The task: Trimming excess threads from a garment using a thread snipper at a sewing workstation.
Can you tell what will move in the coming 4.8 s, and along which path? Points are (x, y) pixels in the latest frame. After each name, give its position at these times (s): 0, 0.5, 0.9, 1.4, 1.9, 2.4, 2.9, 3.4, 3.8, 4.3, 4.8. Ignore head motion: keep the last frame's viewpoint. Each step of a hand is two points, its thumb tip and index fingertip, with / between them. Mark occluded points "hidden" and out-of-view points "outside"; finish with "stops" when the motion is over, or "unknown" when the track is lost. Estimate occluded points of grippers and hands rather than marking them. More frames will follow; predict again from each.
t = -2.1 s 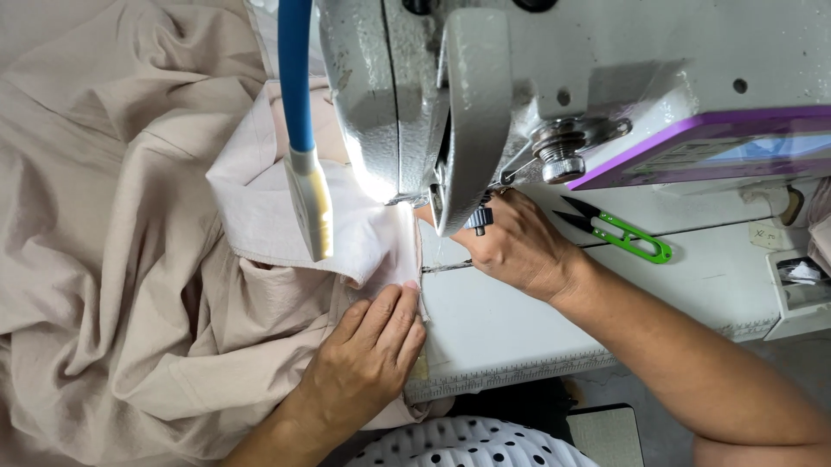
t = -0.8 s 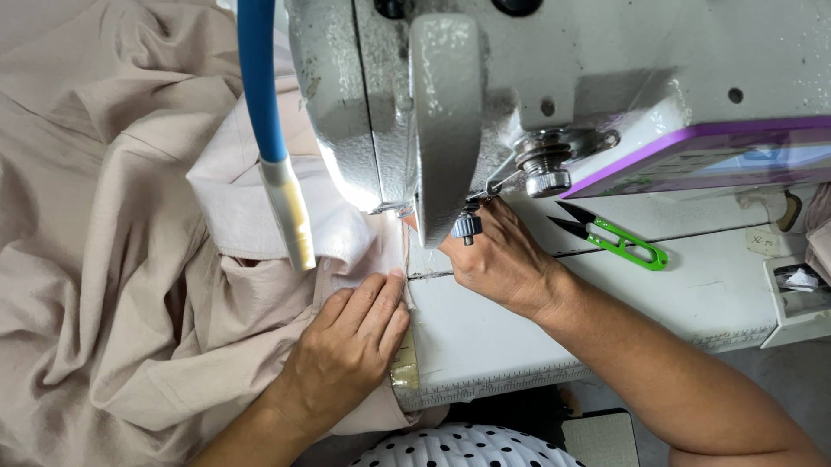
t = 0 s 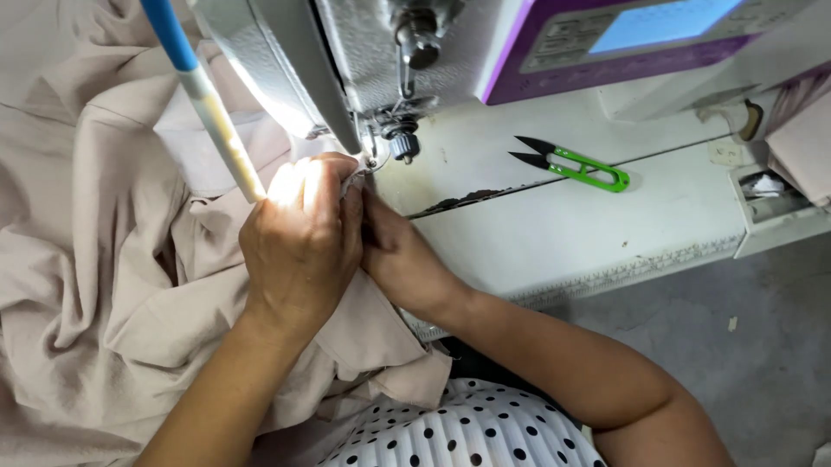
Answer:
beige garment with pale lilac facing: (175, 240) (158, 240) (146, 237) (148, 214) (152, 208) (153, 206) (163, 190) (158, 200) (156, 198) (165, 191) (159, 191)
left hand: (350, 172)/(350, 176) (363, 245)/(368, 240) (361, 246)/(366, 249) (375, 245)/(367, 204) (364, 236)/(361, 192) (365, 235)/(366, 193) (355, 211)/(357, 175) (364, 216)/(352, 176) (359, 223)/(356, 191) (347, 224)/(356, 178) (346, 211)/(350, 169)
right hand: (361, 263)/(350, 211) (396, 282)/(388, 273) (387, 234)/(364, 213) (386, 217)/(374, 214) (397, 204)/(374, 195) (383, 206)/(372, 198) (373, 171)/(360, 164) (372, 167)/(380, 155) (385, 177)/(363, 161) (391, 170)/(360, 160) (379, 169)/(365, 161)

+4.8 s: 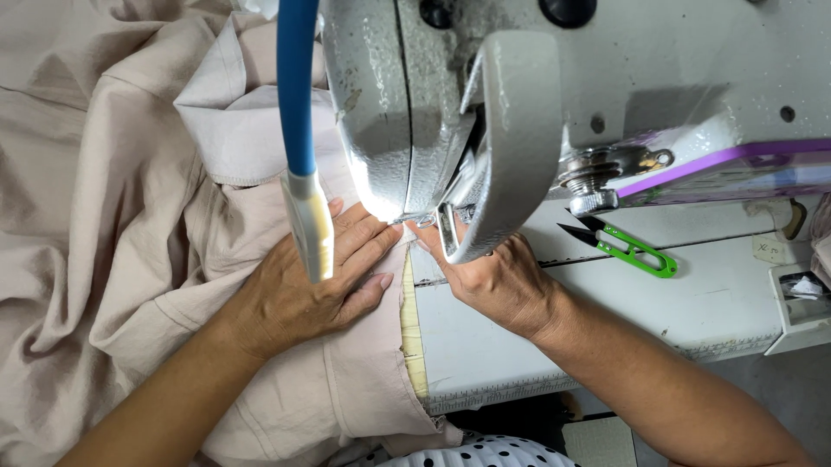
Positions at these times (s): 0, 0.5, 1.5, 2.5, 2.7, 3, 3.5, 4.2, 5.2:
beige garment with pale lilac facing: (192, 240) (190, 234) (185, 233) (184, 232) (185, 231) (183, 231) (168, 251) (120, 367) (176, 349)
green thread snipper: (621, 246) (621, 246) (621, 246) (621, 246) (621, 246) (621, 246) (621, 246) (621, 246) (459, 364)
left hand: (386, 274)/(397, 230) (392, 262)/(397, 227) (395, 262)/(401, 221) (394, 259)/(398, 219) (394, 258)/(398, 219) (391, 258)/(397, 218) (391, 279)/(396, 227) (397, 387)/(388, 354) (392, 398)/(409, 378)
right hand: (427, 234)/(414, 224) (431, 234)/(427, 226) (436, 237)/(422, 223) (434, 239)/(419, 221) (431, 236)/(426, 222) (442, 237)/(416, 217) (430, 252)/(421, 236) (448, 330)/(442, 314) (449, 373)/(450, 341)

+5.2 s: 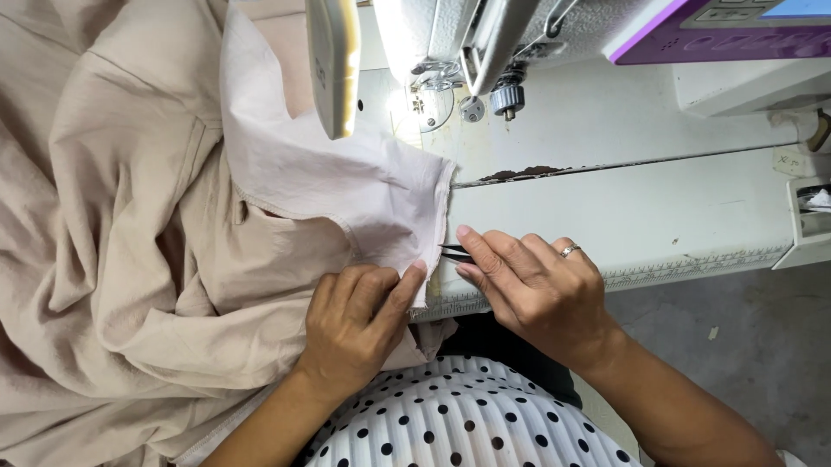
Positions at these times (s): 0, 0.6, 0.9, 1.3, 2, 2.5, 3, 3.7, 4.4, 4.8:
beige garment with pale lilac facing: (195, 221) (211, 205) (216, 201) (217, 197) (218, 189) (215, 191) (170, 201) (132, 191) (102, 226) (130, 215)
green thread snipper: (470, 256) (492, 235) (481, 242) (476, 246) (478, 234) (586, 182) (509, 209) (476, 227) (466, 255) (464, 269)
left hand: (405, 285)/(422, 264) (398, 288)/(418, 270) (394, 290)/(419, 270) (389, 288)/(415, 271) (376, 290)/(410, 273) (374, 298)/(404, 276) (426, 261)/(441, 213) (411, 234)/(416, 208) (386, 259)/(393, 260) (396, 264)/(400, 261)
right hand: (461, 261)/(462, 228) (485, 237)/(489, 221) (471, 243)/(476, 217) (478, 243)/(483, 227) (473, 233)/(482, 218) (551, 181)/(574, 144) (474, 201)/(478, 198) (427, 218)/(424, 210) (448, 267)/(427, 227) (443, 280)/(434, 252)

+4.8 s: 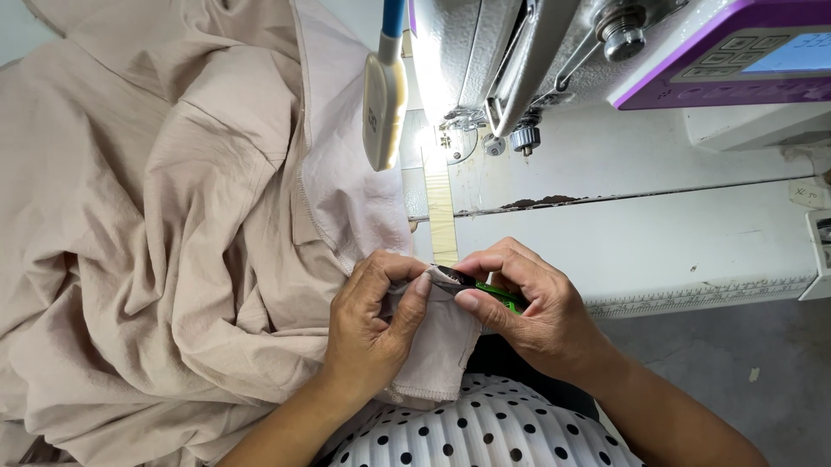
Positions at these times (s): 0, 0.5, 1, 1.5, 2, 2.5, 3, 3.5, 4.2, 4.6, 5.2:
beige garment with pale lilac facing: (210, 233) (223, 223) (231, 217) (236, 213) (239, 211) (240, 211) (256, 203) (254, 204) (249, 206) stops
left hand: (424, 282)/(427, 279) (425, 277)/(428, 272) (429, 276)/(433, 273) (431, 273)/(433, 273) (437, 276)/(441, 273) (439, 277)/(443, 274) (444, 278)/(448, 275) (448, 280)/(451, 275) (442, 269)/(446, 265) (441, 272)/(445, 268) (439, 275)/(442, 272)
right hand: (465, 298)/(457, 273) (468, 293)/(461, 271) (469, 297)/(466, 277) (473, 293)/(470, 278) (470, 289)/(468, 274) (468, 287)/(464, 272) (473, 283)/(466, 270) (471, 283)/(468, 244) (477, 287)/(471, 255) (468, 286)/(466, 257) (464, 285)/(464, 245)

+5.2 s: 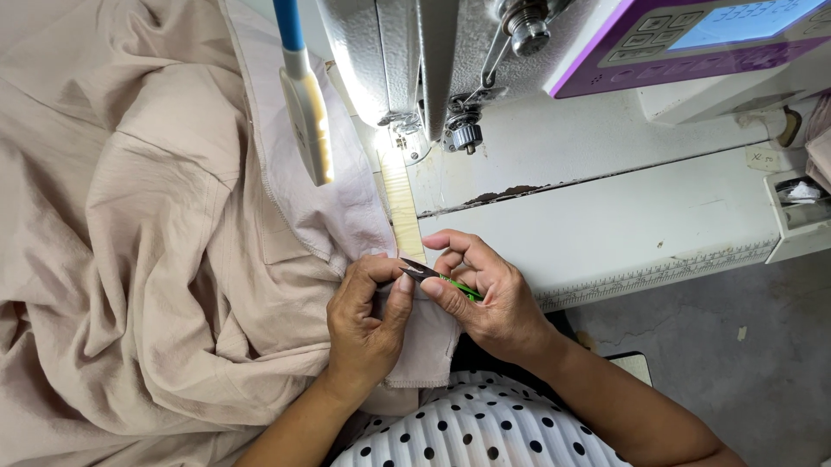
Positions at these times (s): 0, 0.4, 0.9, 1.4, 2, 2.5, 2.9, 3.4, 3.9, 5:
beige garment with pale lilac facing: (192, 233) (192, 233) (192, 227) (200, 224) (187, 239) (162, 264) (168, 285) (182, 277) (199, 261) (149, 286)
green thread snipper: (447, 282) (448, 284) (442, 282) (446, 287) (496, 251) (560, 158) stops
left hand: (403, 280)/(407, 276) (403, 281)/(408, 280) (405, 286)/(410, 279) (406, 286)/(411, 285) (380, 267)/(397, 257) (400, 254)/(408, 239) (363, 295)/(364, 267) (391, 266)/(420, 255) (418, 239)/(429, 222) (421, 326)/(393, 251)
right hand: (431, 287)/(429, 246) (434, 289)/(431, 249) (426, 289)/(423, 240) (433, 292)/(427, 250) (482, 252)/(481, 208) (437, 288)/(440, 240) (456, 256)/(447, 237) (467, 239)/(452, 213) (423, 268)/(456, 211) (424, 321)/(413, 291)

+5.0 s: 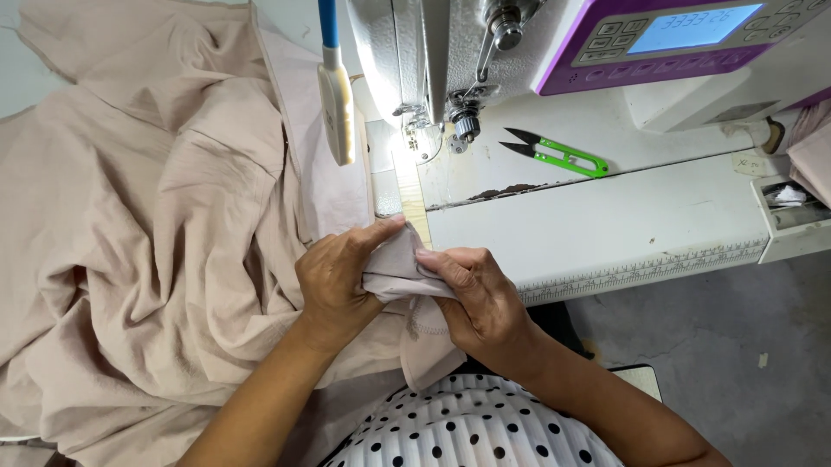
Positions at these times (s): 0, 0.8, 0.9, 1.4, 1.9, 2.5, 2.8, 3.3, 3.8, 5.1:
beige garment with pale lilac facing: (205, 233) (205, 235) (205, 234) (212, 235) (221, 231) (223, 228) stops
left hand: (426, 285)/(404, 221) (424, 267)/(407, 235) (422, 268)/(412, 244) (421, 263)/(411, 263) (413, 262)/(416, 255) (401, 278)/(402, 260) (396, 281)/(404, 256) (370, 234)/(408, 232) (393, 256)/(418, 236) (417, 249)/(418, 239)
right hand: (430, 285)/(421, 255) (426, 279)/(420, 261) (444, 262)/(435, 254) (443, 206)/(436, 231) (427, 197)/(428, 229) (410, 208)/(419, 239) (409, 213)/(420, 245) (446, 222)/(426, 202) (425, 246)/(426, 235) (420, 259)/(420, 249)

